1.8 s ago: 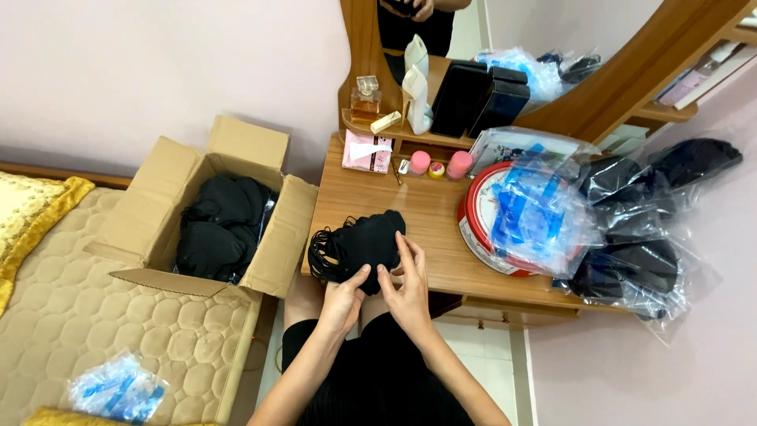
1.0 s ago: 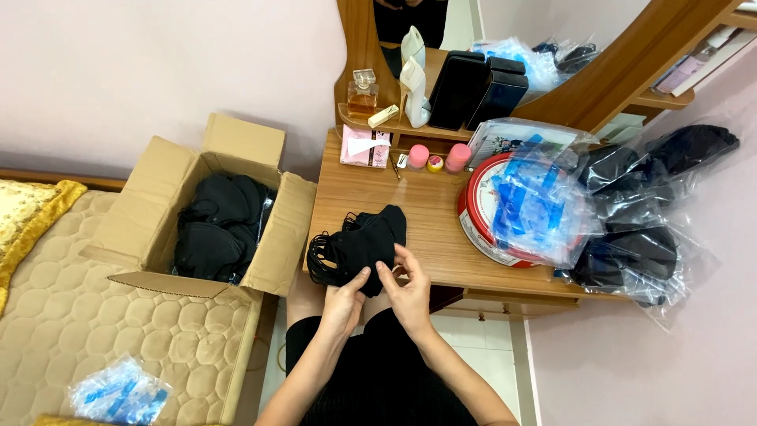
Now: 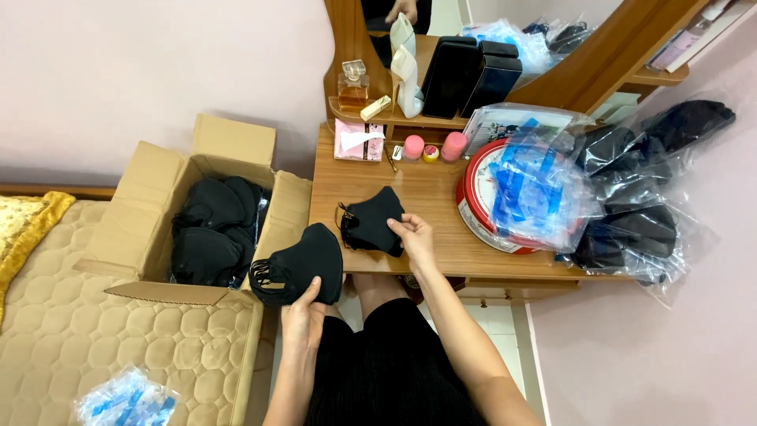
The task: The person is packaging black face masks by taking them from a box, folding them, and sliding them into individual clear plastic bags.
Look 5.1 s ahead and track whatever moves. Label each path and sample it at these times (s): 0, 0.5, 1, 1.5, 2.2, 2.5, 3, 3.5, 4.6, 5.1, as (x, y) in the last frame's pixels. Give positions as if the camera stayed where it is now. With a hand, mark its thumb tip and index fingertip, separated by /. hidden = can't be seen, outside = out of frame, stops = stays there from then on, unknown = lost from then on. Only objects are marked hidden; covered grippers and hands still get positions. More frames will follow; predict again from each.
stack of black face masks: (306, 265) (330, 247) (347, 235) (355, 228) (360, 227) (361, 227) (358, 230) (355, 233) (294, 232) (316, 233)
black face mask: (376, 219) (381, 217) (387, 212) (397, 189) (397, 189) (397, 189) (397, 189) (397, 189) hidden hidden
black face mask: hidden hidden hidden hidden (369, 223) (369, 223) (366, 223) (368, 221) (374, 208) (380, 221)
left hand: (317, 281)/(301, 262) (338, 261)/(327, 248) (353, 248)/(344, 232) (362, 243)/(353, 227) (368, 240)/(360, 223) (369, 241)/(361, 225) (368, 243)/(361, 224) (368, 245)/(360, 229) (303, 246)/(287, 232) (325, 246)/(310, 230)
right hand: (389, 220)/(400, 221) (394, 227)/(404, 216) (394, 227)/(398, 221) (408, 214)/(399, 208) (383, 232)/(398, 203) (382, 231)/(397, 201) (381, 233)/(398, 202) (380, 233)/(385, 214) (392, 208)/(394, 207) (398, 223)/(401, 216)

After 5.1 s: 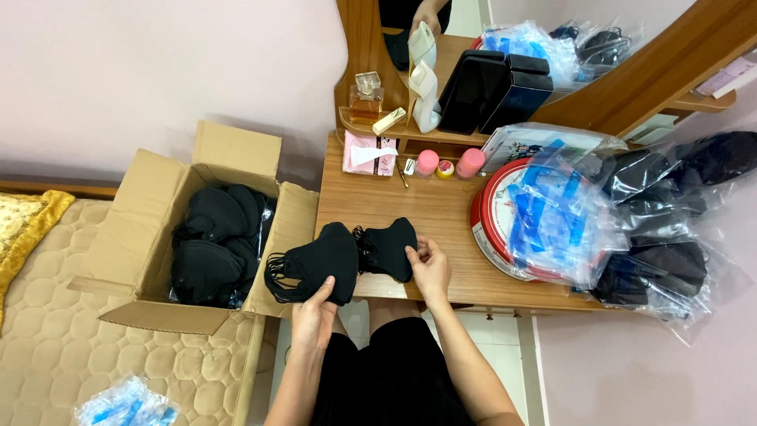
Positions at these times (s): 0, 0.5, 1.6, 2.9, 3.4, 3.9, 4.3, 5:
stack of black face masks: (322, 264) (348, 262) (359, 263) (356, 267) (324, 260) (295, 259) (315, 261) (334, 261)
black face mask: (389, 246) (396, 246) (407, 236) (407, 236) hidden hidden hidden hidden
black face mask: hidden hidden (372, 262) (377, 262) (394, 248) (385, 238) (390, 246) (394, 247)
left hand: (331, 280)/(315, 258) (356, 273)/(344, 254) (368, 278)/(360, 256) (372, 283)/(365, 259) (334, 277)/(319, 255) (304, 276)/(284, 255) (325, 274)/(315, 259) (340, 274)/(328, 256)
right hand: (408, 248)/(411, 240) (409, 251)/(421, 238) (388, 271)/(400, 239) (400, 269)/(394, 251) (418, 253)/(409, 248) (409, 241)/(411, 238) (411, 246)/(413, 243) (412, 250)/(419, 242)

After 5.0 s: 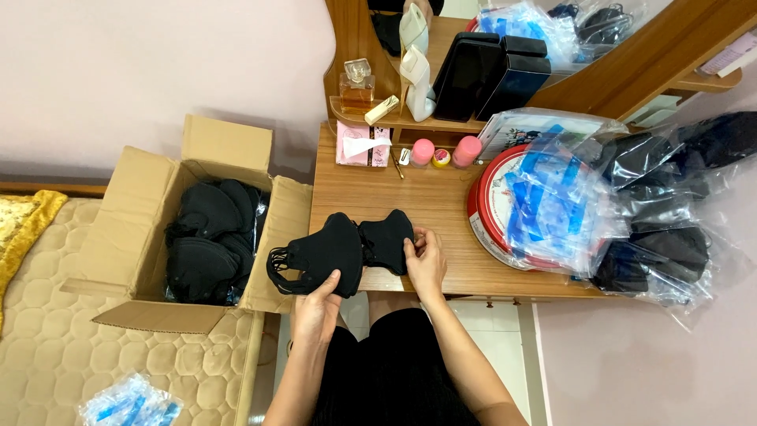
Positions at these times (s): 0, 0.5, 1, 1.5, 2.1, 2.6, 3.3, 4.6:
stack of black face masks: (328, 254) (341, 252) (348, 254) (345, 256) (342, 258) (323, 255) (331, 253) (356, 250)
black face mask: hidden hidden (356, 252) (360, 248) (357, 247) (395, 217) (389, 235) (402, 228)
left hand: (334, 268)/(322, 250) (348, 268)/(336, 248) (359, 268)/(347, 248) (359, 269)/(346, 248) (359, 271)/(347, 248) (331, 273)/(314, 249) (338, 271)/(322, 247) (362, 269)/(349, 243)
right hand: (408, 241)/(415, 232) (397, 246)/(394, 237) (378, 259)/(381, 228) (371, 269)/(373, 243) (379, 264)/(372, 251) (418, 231)/(411, 231) (405, 244)/(411, 232) (398, 251)/(396, 232)

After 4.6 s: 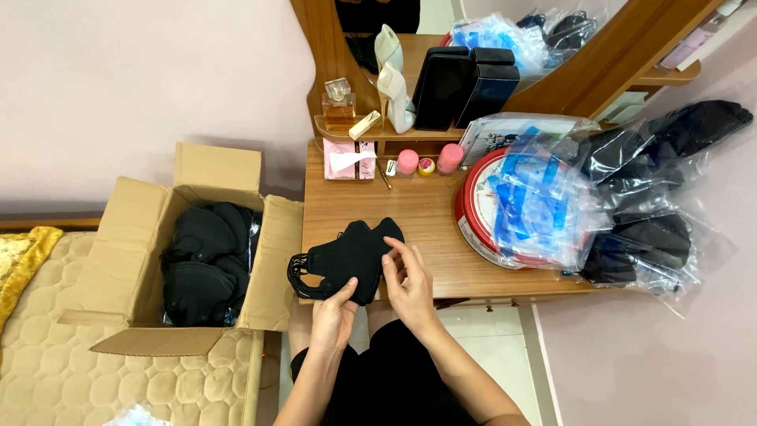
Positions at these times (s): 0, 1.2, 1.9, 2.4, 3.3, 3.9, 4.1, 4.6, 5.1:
stack of black face masks: (347, 262) (339, 267) (306, 266) (300, 267) (323, 266) (342, 266) (338, 268) (337, 269) (309, 270)
black face mask: (352, 259) (356, 254) (375, 238) (373, 236) (378, 247) (384, 235) (384, 235) (384, 235) hidden
black face mask: hidden hidden hidden hidden hidden (348, 263) (352, 256) (355, 256) (377, 231)
left hand: (354, 280)/(340, 255) (355, 282)/(347, 262) (314, 281)/(300, 263) (308, 282)/(295, 266) (331, 280)/(319, 263) (355, 281)/(343, 264) (352, 280)/(342, 265) (354, 283)/(341, 265) (319, 284)/(306, 268)
right hand: (386, 258)/(383, 240) (371, 274)/(367, 259) (404, 244)/(402, 238) (396, 236)/(396, 233) (397, 250)/(409, 233) (368, 270)/(372, 237) (362, 277)/(366, 243) (374, 269)/(371, 251) (405, 243)/(405, 231)

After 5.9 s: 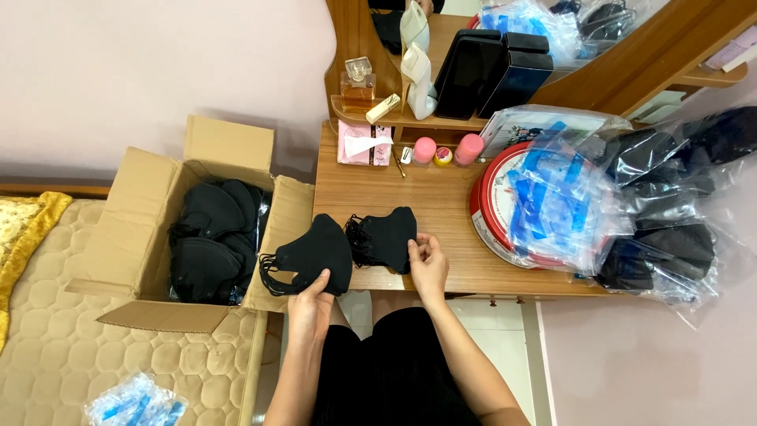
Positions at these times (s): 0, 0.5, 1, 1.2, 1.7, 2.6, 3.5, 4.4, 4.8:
stack of black face masks: (317, 253) (335, 253) (349, 252) (348, 253) (343, 257) (314, 254) (347, 250) (353, 252) (347, 255)
black face mask: hidden hidden (356, 251) (356, 252) (365, 244) (386, 231) (396, 226) stops
left hand: (326, 271)/(308, 251) (341, 270)/(328, 249) (362, 268)/(348, 249) (361, 267)/(347, 247) (360, 273)/(348, 254) (320, 272)/(307, 253) (352, 267)/(344, 253) (363, 267)/(351, 248) (365, 267)/(355, 249)
right hand: (413, 244)/(415, 240) (413, 242)/(421, 230) (378, 254)/(382, 226) (376, 259)/(380, 229) (376, 260)/(378, 246) (409, 229)/(411, 228) (402, 237)/(404, 230) (374, 259)/(385, 226) (375, 261)/(375, 257)

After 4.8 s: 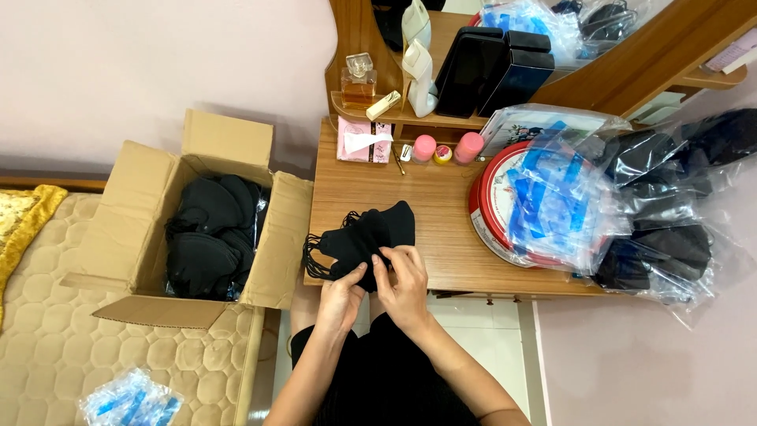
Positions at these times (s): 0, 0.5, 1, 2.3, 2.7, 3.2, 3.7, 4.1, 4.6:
stack of black face masks: (347, 251) (338, 251) (323, 248) (349, 250) (352, 251) (348, 252) (344, 254) (333, 254) (321, 253)
black face mask: (370, 237) (385, 225) (391, 214) (398, 219) (398, 219) (398, 219) (398, 219) hidden hidden
black face mask: hidden hidden hidden (353, 249) (359, 247) (365, 241) (366, 241) (386, 216) (388, 220)
left hand: (364, 263)/(354, 245) (347, 262)/(340, 246) (329, 262)/(317, 243) (356, 263)/(345, 246) (361, 264)/(350, 246) (362, 265)/(351, 247) (363, 265)/(355, 249) (340, 263)/(326, 245) (329, 259)/(298, 256)
right hand: (375, 257)/(375, 253) (409, 232)/(409, 225) (410, 220)/(409, 221) (400, 233)/(399, 220) (382, 245)/(383, 221) (379, 251)/(381, 227) (379, 254)/(378, 242) (407, 224)/(406, 221) (404, 223)/(405, 225)

